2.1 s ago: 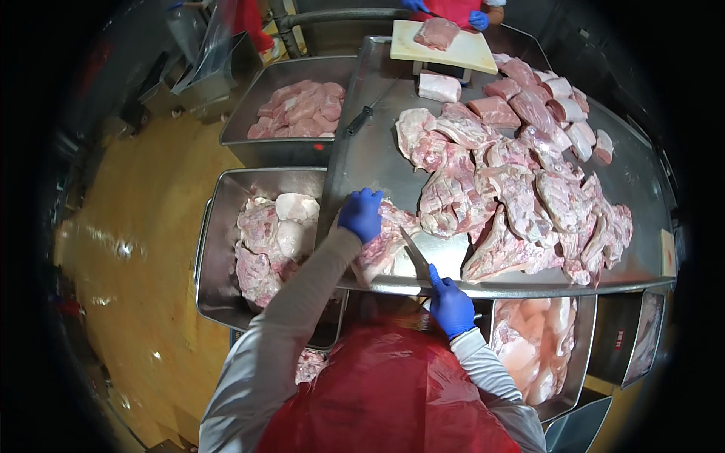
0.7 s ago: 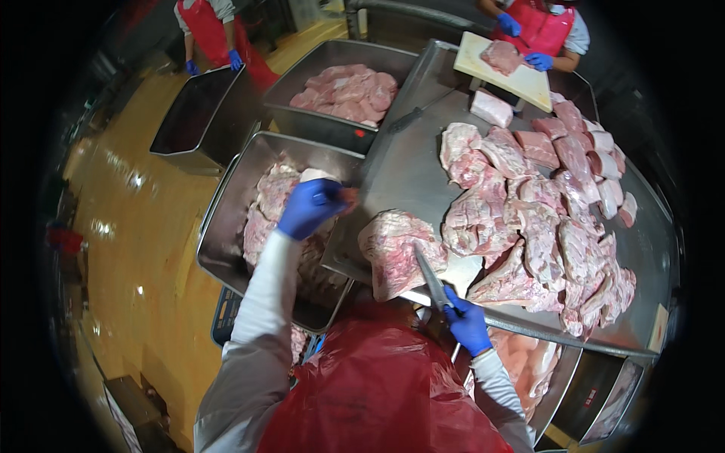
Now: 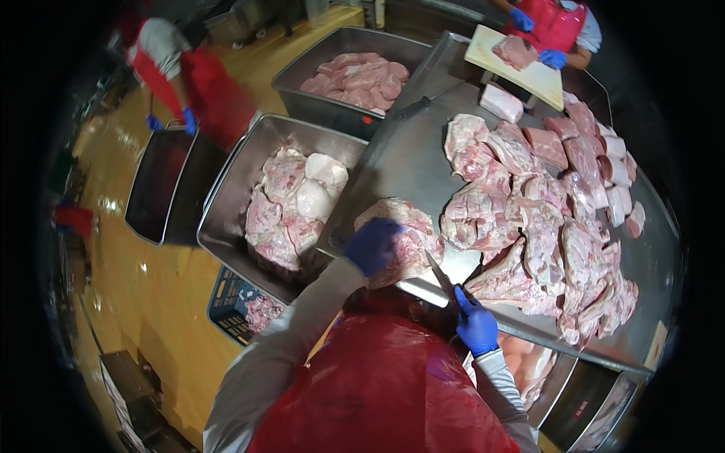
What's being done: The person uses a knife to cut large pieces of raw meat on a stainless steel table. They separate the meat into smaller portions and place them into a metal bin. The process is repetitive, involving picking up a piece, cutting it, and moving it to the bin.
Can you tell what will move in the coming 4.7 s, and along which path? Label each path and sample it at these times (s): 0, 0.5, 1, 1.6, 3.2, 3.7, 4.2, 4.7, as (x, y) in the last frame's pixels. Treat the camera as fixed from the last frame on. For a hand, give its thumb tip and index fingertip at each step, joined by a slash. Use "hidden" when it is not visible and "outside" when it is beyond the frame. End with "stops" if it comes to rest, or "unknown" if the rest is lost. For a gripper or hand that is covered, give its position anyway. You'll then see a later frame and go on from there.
butcher knife: (447, 288) (449, 291) (424, 252) (423, 283) (456, 328) (464, 321) (493, 325) (463, 303)
fatty slab of raw meat: (401, 240) (396, 248) (393, 257) (398, 260) (398, 257) (281, 204) (278, 231) (278, 231)
fatty slab of raw meat: (478, 212) (478, 212) (478, 212) (478, 212) (478, 212) (478, 212) (478, 213) (404, 218)
left hand: (394, 244)/(400, 230) (405, 247)/(408, 244) (417, 249)/(415, 241) (428, 237)/(434, 234) (392, 244)/(410, 217) (257, 192)/(249, 182) (483, 240)/(501, 228) (388, 238)/(384, 221)
right hand: (462, 313)/(458, 287) (456, 318)/(459, 296) (430, 268)/(428, 250) (430, 294)/(428, 276) (447, 353)/(460, 334) (457, 347)/(470, 330) (482, 350)/(497, 339) (460, 331)/(470, 315)

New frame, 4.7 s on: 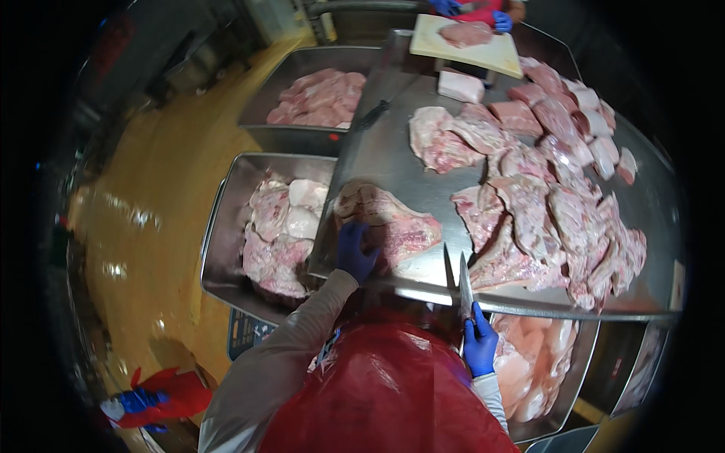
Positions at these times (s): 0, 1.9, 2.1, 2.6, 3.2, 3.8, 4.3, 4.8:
butcher knife: (466, 294) (401, 256) (408, 255) (391, 276) (363, 285) (445, 268) (447, 295) (450, 272)
fatty slab of raw meat: (387, 224) (378, 233) (375, 232) (377, 232) (373, 239) (373, 239) (412, 225) (427, 236)
left hand: (377, 247)/(369, 231) (364, 268)/(360, 262) (364, 277)/(361, 271) (371, 258)/(370, 250) (348, 251)/(348, 238) (327, 279)/(315, 268) (399, 231)/(407, 212) (410, 233)/(412, 227)
right hand: (468, 323)/(475, 305) (434, 263)/(409, 250) (438, 268)/(414, 252) (399, 286)/(390, 268) (384, 293)/(372, 278) (462, 280)/(453, 261) (460, 323)/(460, 299) (457, 298)/(457, 274)

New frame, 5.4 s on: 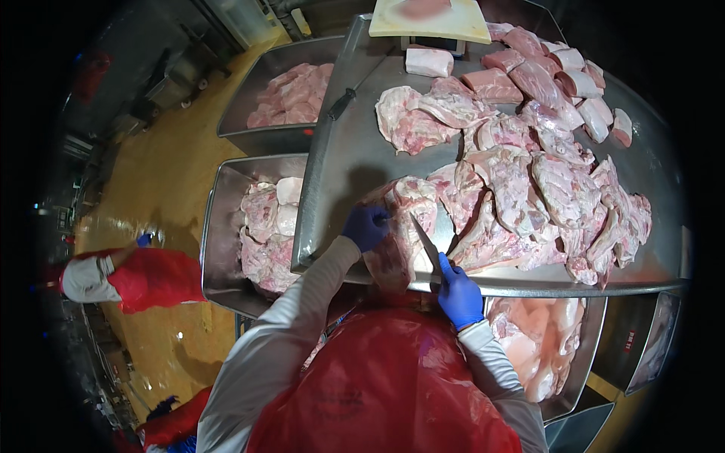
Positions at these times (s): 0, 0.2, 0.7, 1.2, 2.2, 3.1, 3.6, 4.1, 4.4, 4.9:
butcher knife: (432, 253) (423, 247) (422, 278) (398, 276) (396, 247) (380, 269) (436, 253) (429, 268) (427, 270) (436, 263)
fatty slab of raw meat: (400, 229) (398, 225) (381, 230) (361, 234) (376, 225) (384, 228) (377, 234) (377, 232) (384, 238) (265, 193)
left hand: (390, 222)/(387, 219) (388, 229)/(385, 224) (368, 234)/(364, 235) (338, 241)/(340, 228) (376, 240)/(373, 234) (370, 237)/(368, 228) (258, 351)/(254, 346) (348, 227)/(326, 206) (366, 226)/(358, 204) (232, 208)/(226, 201)
right hand: (446, 281)/(443, 252) (437, 270)/(429, 243) (440, 305)/(431, 274) (427, 299)/(410, 271) (406, 259)/(397, 238) (393, 281)/(383, 263) (454, 274)/(446, 253) (446, 289)/(437, 265) (438, 292)/(437, 271) (443, 290)/(447, 268)

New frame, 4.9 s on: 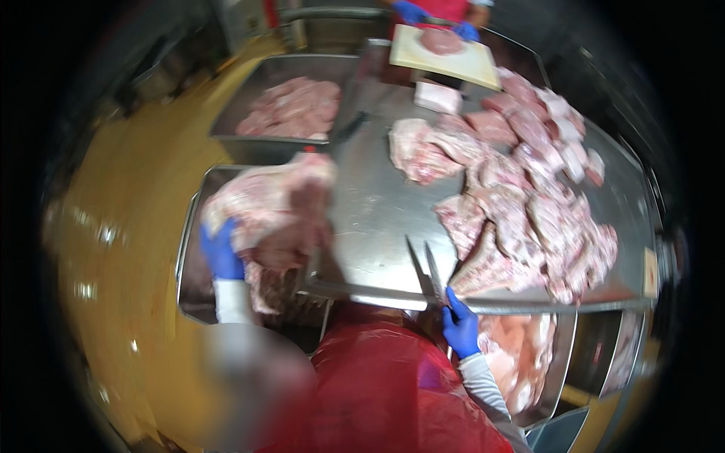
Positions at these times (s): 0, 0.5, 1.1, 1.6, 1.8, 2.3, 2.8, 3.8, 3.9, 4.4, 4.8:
butcher knife: (438, 285) (488, 319) (494, 326) (453, 279) (440, 291) (447, 294) (441, 274) (408, 240) (407, 253) (397, 252) (378, 241)
fatty slab of raw meat: (274, 210) (256, 280) stops
fatty slab of raw meat: (511, 222) (511, 222) (470, 224) (411, 242) (417, 243) (407, 269) (408, 265) (407, 267) (405, 265) (405, 261) (407, 259)
left hand: (230, 222)/(222, 213) (463, 251)/(467, 231) (451, 258)/(469, 250) (410, 248)/(413, 236) (406, 242)/(405, 228) (403, 247)/(408, 239) (392, 248)/(393, 246) (403, 249)/(403, 241) (402, 245)/(402, 236) (403, 224)/(403, 214) (396, 219)/(395, 213)
right hand: (445, 309)/(449, 289) (482, 344)/(494, 328) (485, 350)/(495, 337) (461, 311)/(464, 288) (450, 317)/(451, 294) (462, 320)/(460, 297) (457, 299)/(452, 279) (412, 267)/(416, 250) (412, 274)/(414, 257) (402, 267)/(400, 246) (376, 256)/(370, 250)

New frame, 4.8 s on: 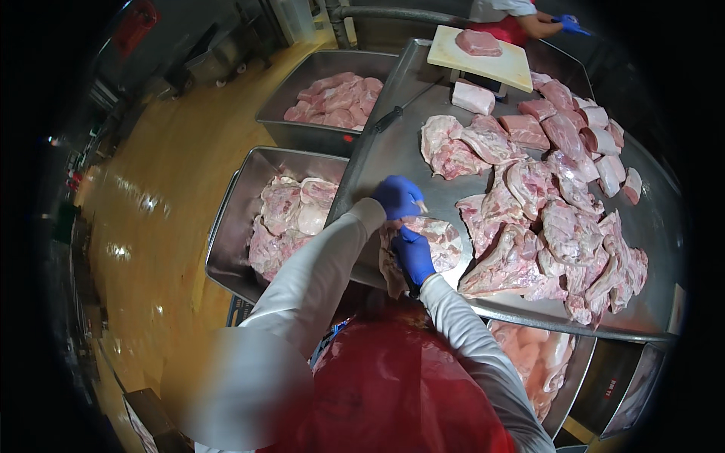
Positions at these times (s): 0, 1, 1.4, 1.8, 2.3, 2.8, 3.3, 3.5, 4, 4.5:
butcher knife: (400, 230) (445, 277) (444, 278) (424, 266) (409, 267) (392, 272) (436, 284) (441, 284) (460, 276) (451, 281)
fatty slab of raw meat: (421, 249) (425, 253) (430, 253) (432, 253) (419, 251) (417, 249) (417, 249) (417, 249) (424, 242) (412, 224)
left hand: (417, 210)/(418, 204) (408, 260)/(413, 244) (410, 259)/(408, 256) (417, 252)/(414, 249) (415, 241)/(413, 239) (382, 221)/(381, 216) (266, 332)/(260, 326) (358, 242)/(357, 235) (406, 240)/(401, 244) (411, 259)/(410, 254)
right hand: (395, 244)/(391, 238) (458, 312)/(456, 282) (451, 303)/(454, 282) (429, 277)/(428, 258) (418, 278)/(415, 263) (408, 286)/(401, 269) (456, 304)/(449, 283) (465, 309)/(451, 285) (478, 306)/(466, 277) (457, 313)/(462, 289)

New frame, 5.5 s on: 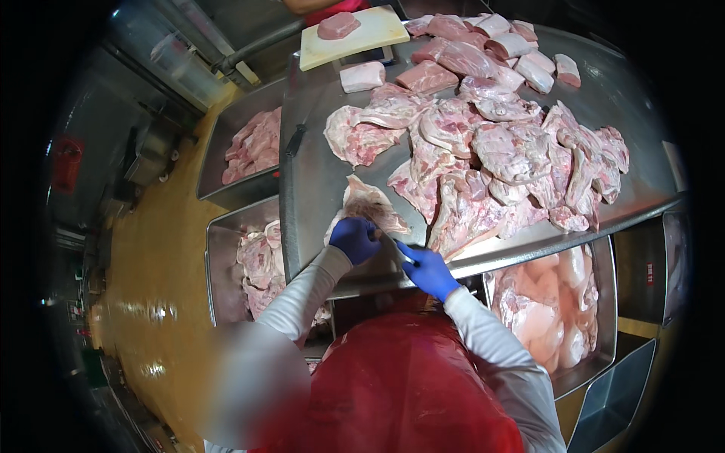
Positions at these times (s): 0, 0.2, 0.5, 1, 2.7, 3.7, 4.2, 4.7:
butcher knife: (397, 249) (395, 261) (380, 252) (404, 251) (499, 275) (421, 259) (379, 251) (392, 268)
fatty slab of raw meat: (369, 213) (368, 215) (371, 214) (256, 259) stops
fatty slab of raw meat: (471, 214) (471, 214) (471, 214) (471, 214) (475, 215) (365, 244) (357, 239) (328, 266)
left hand: (378, 239)/(369, 239) (377, 239)/(369, 237) (375, 237)/(368, 233) (302, 305)/(300, 300) (458, 226)/(447, 215) (364, 225)/(366, 221) (364, 248)/(363, 244) (343, 260)/(340, 256)
right hand: (404, 264)/(397, 243) (407, 271)/(396, 250) (391, 268)/(382, 250) (423, 261)/(405, 243) (497, 307)/(508, 286) (440, 290)/(434, 262) (393, 266)/(382, 242) (418, 282)/(399, 264)

